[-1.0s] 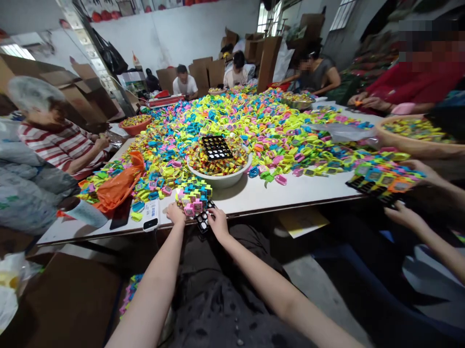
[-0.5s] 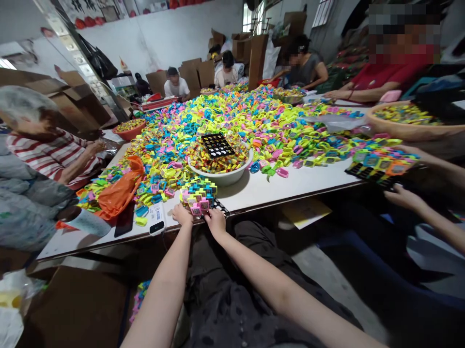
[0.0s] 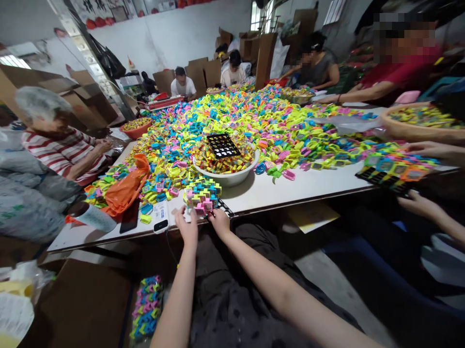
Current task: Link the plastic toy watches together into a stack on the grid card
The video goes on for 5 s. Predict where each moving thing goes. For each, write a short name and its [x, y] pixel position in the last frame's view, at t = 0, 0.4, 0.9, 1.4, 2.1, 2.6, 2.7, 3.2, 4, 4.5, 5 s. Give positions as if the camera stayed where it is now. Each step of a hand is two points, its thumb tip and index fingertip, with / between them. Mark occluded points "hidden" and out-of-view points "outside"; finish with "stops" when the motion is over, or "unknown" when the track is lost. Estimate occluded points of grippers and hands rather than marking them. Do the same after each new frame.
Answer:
left hand: [191, 210]/[184, 203] [205, 208]/[200, 199] [206, 208]/[199, 199] [210, 204]/[208, 195] [211, 204]/[204, 194] [211, 204]/[207, 195] [212, 204]/[208, 196] [212, 205]/[211, 197] [213, 204]/[210, 196] [191, 212]/[181, 205] [185, 225]/[187, 225]
right hand: [209, 212]/[211, 215] [209, 213]/[210, 215] [209, 212]/[210, 213] [211, 212]/[212, 214] [213, 209]/[211, 206] [213, 209]/[211, 206] [213, 209]/[211, 206] [212, 210]/[211, 205] [213, 210]/[211, 207] [213, 210]/[212, 208] [226, 218]/[222, 211]

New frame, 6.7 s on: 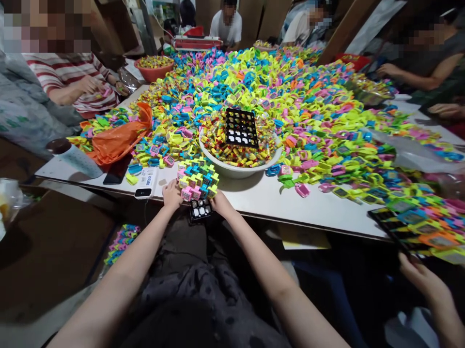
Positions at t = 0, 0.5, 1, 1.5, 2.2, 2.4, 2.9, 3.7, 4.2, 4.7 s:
left hand: [183, 192]/[183, 183] [183, 192]/[183, 183] [166, 186]/[167, 178] [207, 182]/[213, 178] [189, 203]/[187, 200] [191, 201]/[189, 203] [193, 198]/[191, 200] [193, 199]/[191, 201] [183, 209]/[185, 203] [192, 182]/[194, 171]

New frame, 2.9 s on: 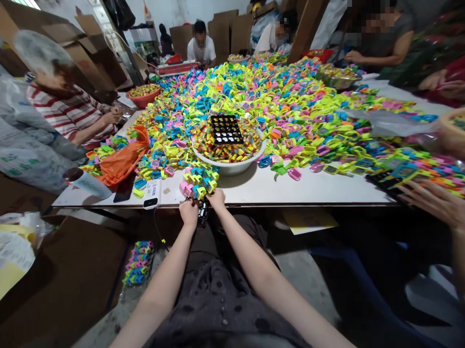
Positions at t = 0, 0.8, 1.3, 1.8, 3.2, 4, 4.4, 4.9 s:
left hand: [196, 200]/[195, 203] [197, 201]/[195, 203] [188, 211]/[190, 205] [191, 182]/[192, 173] [206, 179]/[206, 170] [188, 177]/[192, 171] [183, 208]/[184, 203] [186, 213]/[191, 212]
right hand: [205, 193]/[207, 192] [207, 194]/[208, 195] [206, 196]/[207, 194] [215, 176]/[211, 172] [220, 178]/[213, 171] [225, 190]/[221, 184] [208, 195]/[210, 193] [211, 191]/[209, 190]

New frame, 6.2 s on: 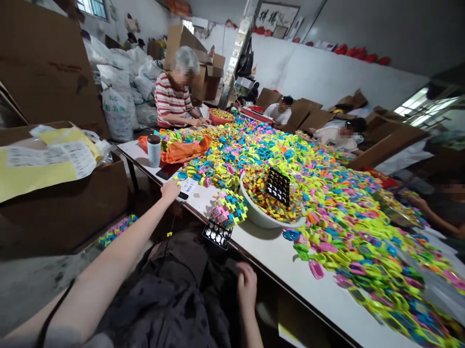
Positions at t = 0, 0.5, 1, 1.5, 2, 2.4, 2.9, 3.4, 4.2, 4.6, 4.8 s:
yellow toy watch: [176, 181] [183, 174] [176, 218] [195, 229] [212, 234] [212, 242] [212, 235] [212, 237] stops
yellow and red candy tube: hidden hidden hidden hidden [236, 234] [230, 241] [235, 247] [235, 248] [238, 249] stops
left hand: [179, 186]/[181, 181] [184, 179]/[183, 178] [176, 224]/[173, 222] [194, 232]/[185, 233] [215, 231]/[212, 219] [220, 234]/[224, 231] [212, 238]/[220, 223] [211, 240]/[220, 229] stops
right hand: [241, 274]/[236, 268] [231, 318]/[227, 325] [265, 210]/[261, 204] [263, 203]/[262, 200] [243, 236]/[243, 231] [237, 237]/[233, 236] [238, 247]/[233, 245] [233, 246]/[234, 244] stops

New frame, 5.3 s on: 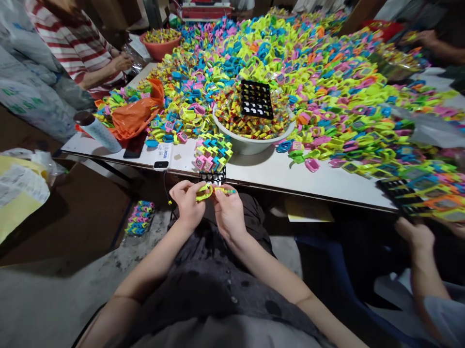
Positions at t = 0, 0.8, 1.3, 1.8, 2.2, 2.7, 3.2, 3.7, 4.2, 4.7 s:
yellow toy watch: [203, 192] [217, 202] [221, 207] [221, 209] [218, 201] [210, 198] [211, 195] [210, 197] [214, 195] [215, 192]
yellow and red candy tube: [225, 191] [239, 196] [249, 208] [249, 207] [246, 202] [225, 197] [228, 196] [227, 197] [231, 193] [232, 193]
left hand: [200, 191]/[204, 183] [227, 206]/[223, 195] [234, 213]/[227, 201] [235, 213]/[227, 203] [230, 205]/[225, 191] [207, 187]/[209, 185] [202, 195]/[206, 190] [216, 201]/[210, 194] [218, 200]/[216, 196] [218, 199]/[217, 196]
right hand: [217, 191]/[223, 187] [227, 189]/[225, 191] [244, 197]/[233, 207] [244, 196]/[232, 209] [236, 193]/[231, 201] [231, 189]/[231, 192] [232, 188]/[230, 192] [233, 189]/[229, 192] [237, 185]/[231, 189] [237, 184]/[230, 190]

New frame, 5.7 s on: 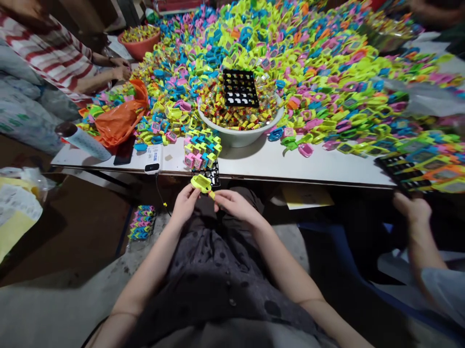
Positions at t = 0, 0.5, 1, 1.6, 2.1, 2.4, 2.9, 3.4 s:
yellow toy watch: [201, 184] [231, 162] [226, 159] [218, 163] [216, 161] [216, 162] [218, 164] [217, 168]
yellow and red candy tube: [212, 195] [224, 171] hidden hidden hidden hidden hidden hidden
left hand: [202, 188]/[203, 190] [183, 171]/[185, 168] [191, 165]/[191, 159] [191, 166]/[192, 159] unknown
right hand: [214, 196]/[210, 200] [222, 173]/[220, 171] [218, 166]/[218, 164] [215, 168]/[214, 166] [216, 169]/[216, 169] [215, 170]/[216, 168] [216, 170]/[218, 171] [214, 174]/[217, 174]

